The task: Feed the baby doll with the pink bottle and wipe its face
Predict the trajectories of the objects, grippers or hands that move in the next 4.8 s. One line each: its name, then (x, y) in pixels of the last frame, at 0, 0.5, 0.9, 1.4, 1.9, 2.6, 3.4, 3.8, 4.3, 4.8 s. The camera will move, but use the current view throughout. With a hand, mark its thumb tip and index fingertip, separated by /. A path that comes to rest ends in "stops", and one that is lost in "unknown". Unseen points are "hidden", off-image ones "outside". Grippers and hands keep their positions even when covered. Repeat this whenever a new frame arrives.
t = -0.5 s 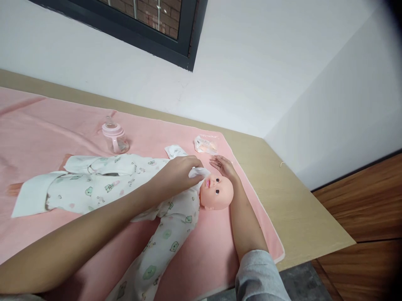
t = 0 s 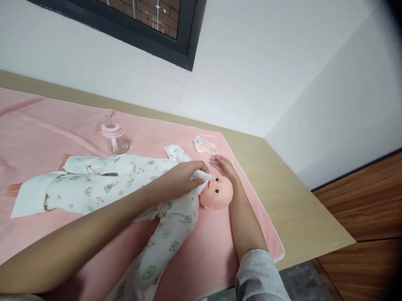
white wipe: (200, 180) (202, 187) (204, 187) (202, 188) (200, 183) (205, 176) (204, 177) (204, 185) (204, 182) (196, 163)
left hand: (202, 179)/(208, 176) (201, 184)/(205, 181) (202, 185)/(212, 182) (199, 186)/(207, 187) (196, 181)/(205, 182) (201, 176)/(209, 171) (206, 174)/(211, 176) (206, 183)/(213, 184) (206, 179)/(212, 181) (199, 164)/(203, 157)

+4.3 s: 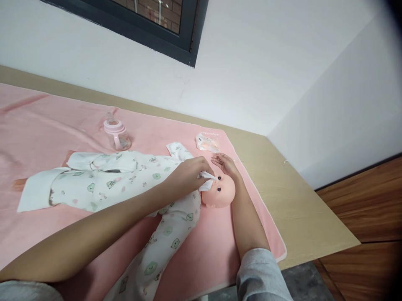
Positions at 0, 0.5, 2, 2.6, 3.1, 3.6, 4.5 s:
white wipe: (206, 180) (198, 160) (220, 156) (208, 140) stops
pink baby bottle: (117, 134) (117, 134) (117, 134) (117, 134) (119, 135) (130, 131) (154, 123)
clear bottle cap: hidden hidden hidden hidden (229, 158) (230, 164) (237, 140)
left hand: (208, 177)/(214, 179) (201, 162)/(206, 155) (100, 111)/(103, 109) (99, 138)/(106, 113) (115, 141)/(122, 127) unknown
right hand: (218, 154)/(217, 155) (218, 154)/(218, 154) (222, 151)/(226, 152) (214, 140)/(212, 137) (231, 153)/(230, 150) (227, 163)/(236, 156) (233, 142)/(244, 134)

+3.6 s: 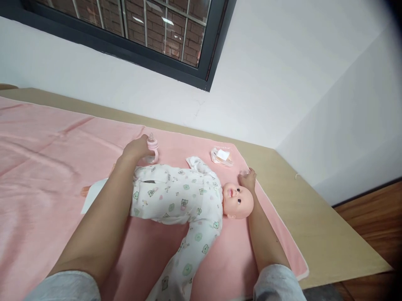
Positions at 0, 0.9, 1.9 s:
pink baby bottle: (162, 147) (185, 141) (220, 161)
clear bottle cap: (244, 176) (252, 155) (235, 152)
right hand: (240, 175)/(249, 168) (249, 156)/(258, 149) (225, 173)/(238, 138)

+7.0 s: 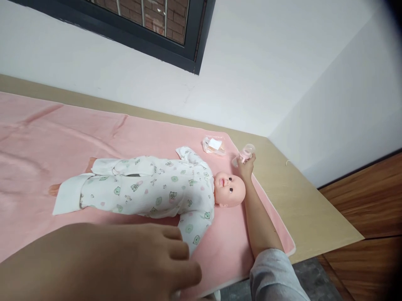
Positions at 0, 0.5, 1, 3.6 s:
pink baby bottle: (243, 157) (248, 141) (210, 152) (136, 141)
clear bottle cap: (249, 150) (257, 130) (221, 137) (134, 127)
right hand: (238, 157)/(253, 153) (239, 146)/(255, 134) (205, 167)/(223, 130) (241, 157)/(248, 155)

